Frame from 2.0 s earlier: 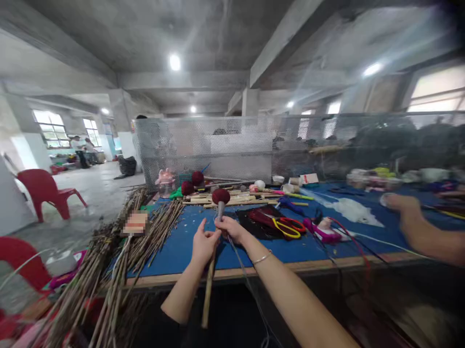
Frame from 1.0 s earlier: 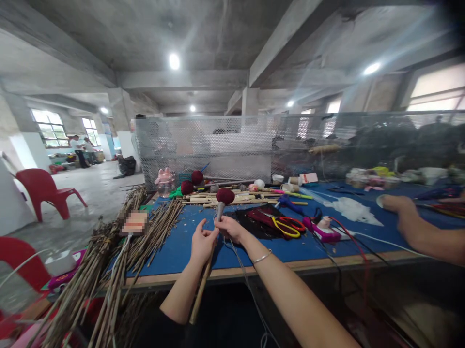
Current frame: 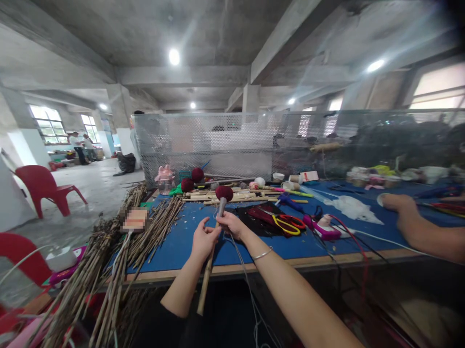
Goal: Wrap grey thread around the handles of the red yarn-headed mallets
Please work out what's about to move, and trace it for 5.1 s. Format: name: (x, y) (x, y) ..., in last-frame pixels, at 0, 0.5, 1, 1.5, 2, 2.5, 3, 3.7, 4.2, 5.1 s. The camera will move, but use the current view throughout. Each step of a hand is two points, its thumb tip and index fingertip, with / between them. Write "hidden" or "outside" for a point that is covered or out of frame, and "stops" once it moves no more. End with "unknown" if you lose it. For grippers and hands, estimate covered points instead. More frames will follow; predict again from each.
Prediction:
wooden mallet with red yarn head: (216, 237) (223, 219) (224, 224) (221, 232) (220, 235) (218, 236) (218, 237) (217, 236) (217, 235) (220, 238)
left hand: (221, 227)/(209, 218) (201, 244)/(209, 242) (203, 265)/(210, 259) unknown
right hand: (215, 218)/(219, 219) (226, 207)/(231, 211) (228, 205)/(234, 211) (222, 214)/(225, 215) (222, 217)/(221, 215) (220, 219)/(220, 218) stops

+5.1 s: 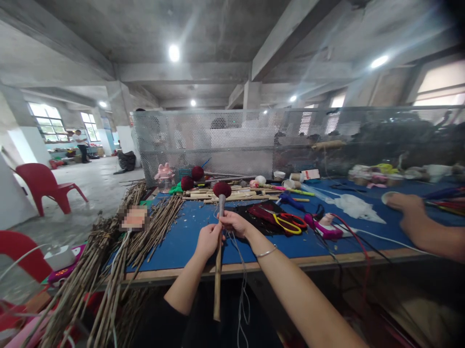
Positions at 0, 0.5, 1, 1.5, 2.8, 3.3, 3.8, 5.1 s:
wooden mallet with red yarn head: (220, 237) (217, 238) (219, 238) (219, 238) (198, 238) (196, 246) (196, 246) (206, 240)
grey thread: (243, 265) (242, 265) (241, 265) (241, 265) (233, 251) (231, 267) (229, 280) (234, 238)
left hand: (222, 223)/(223, 233) (221, 223)/(222, 233) (221, 224)/(221, 234) (222, 223)/(222, 232) (202, 217)/(202, 224) (199, 222)/(198, 229) (200, 223)/(199, 229) (214, 224)/(214, 229)
right hand: (219, 219)/(219, 218) (219, 221)/(218, 218) (219, 220)/(219, 219) (218, 221)/(218, 219) (240, 260)/(238, 253) unknown

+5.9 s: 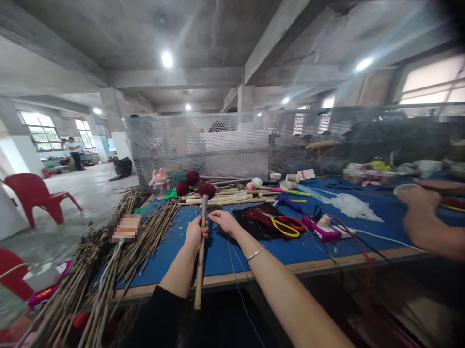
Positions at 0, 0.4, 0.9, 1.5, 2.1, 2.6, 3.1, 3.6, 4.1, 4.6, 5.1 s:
wooden mallet with red yarn head: (202, 235) (204, 237) (206, 237) (212, 232) (214, 233) (209, 235) stops
left hand: (203, 215)/(206, 221) (208, 220)/(206, 218) (211, 216)/(196, 208) (214, 220)/(213, 220) (215, 219)/(218, 222) (213, 218)/(211, 222) (214, 219)/(213, 222) (215, 219)/(210, 218) (215, 220)/(213, 223) (215, 220)/(213, 225) (217, 223)/(210, 223)

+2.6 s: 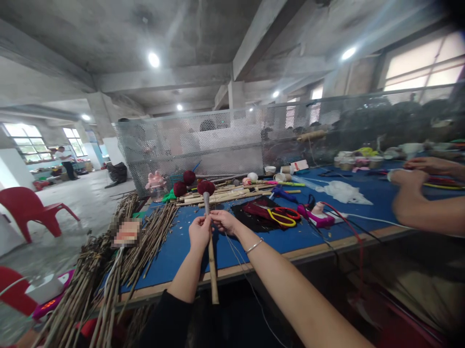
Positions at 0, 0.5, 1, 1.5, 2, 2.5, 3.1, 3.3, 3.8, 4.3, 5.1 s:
left hand: (211, 216)/(210, 220) (213, 216)/(212, 219) (213, 216)/(209, 216) (213, 217)/(212, 220) (213, 217)/(212, 223) (216, 220)/(209, 220) (217, 219)/(206, 213) stops

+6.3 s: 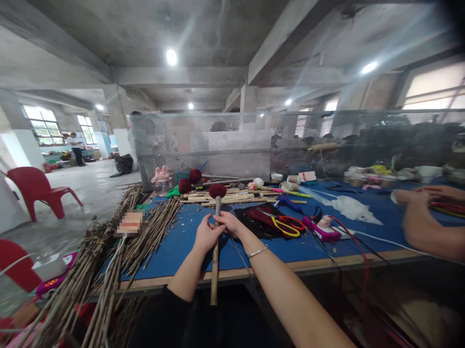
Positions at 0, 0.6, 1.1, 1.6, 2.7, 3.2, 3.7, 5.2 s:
wooden mallet with red yarn head: (217, 235) (216, 236) (216, 234) (216, 234) (231, 231) (226, 259) (213, 220) (211, 233)
grey thread: (240, 255) (239, 255) (240, 252) (241, 253) (240, 259) (222, 225) (237, 249) (237, 255)
left hand: (223, 225)/(212, 214) (220, 224)/(208, 213) (222, 222)/(213, 216) (222, 220)/(211, 214) (197, 210)/(199, 213) (196, 210)/(203, 205) (206, 205)/(212, 212) (214, 219)/(215, 224)
right hand: (212, 216)/(216, 218) (212, 217)/(217, 218) (213, 217)/(217, 218) (213, 217)/(216, 218) (224, 219)/(222, 220) (224, 253)/(219, 256) (214, 206)/(219, 208) (217, 224)/(211, 220)

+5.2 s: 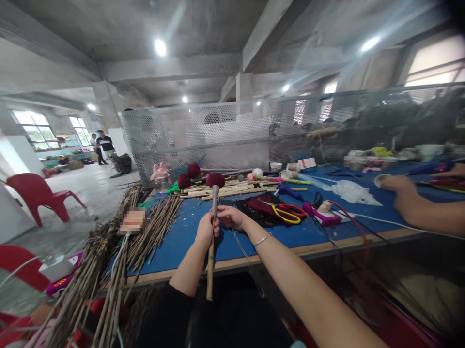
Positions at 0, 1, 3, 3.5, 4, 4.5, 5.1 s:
right hand: (217, 217)/(212, 213) (215, 205)/(216, 200) (218, 209)/(221, 210) (216, 208)/(218, 210) (216, 211)/(214, 212) (216, 210)/(216, 213) (215, 212)/(217, 215)

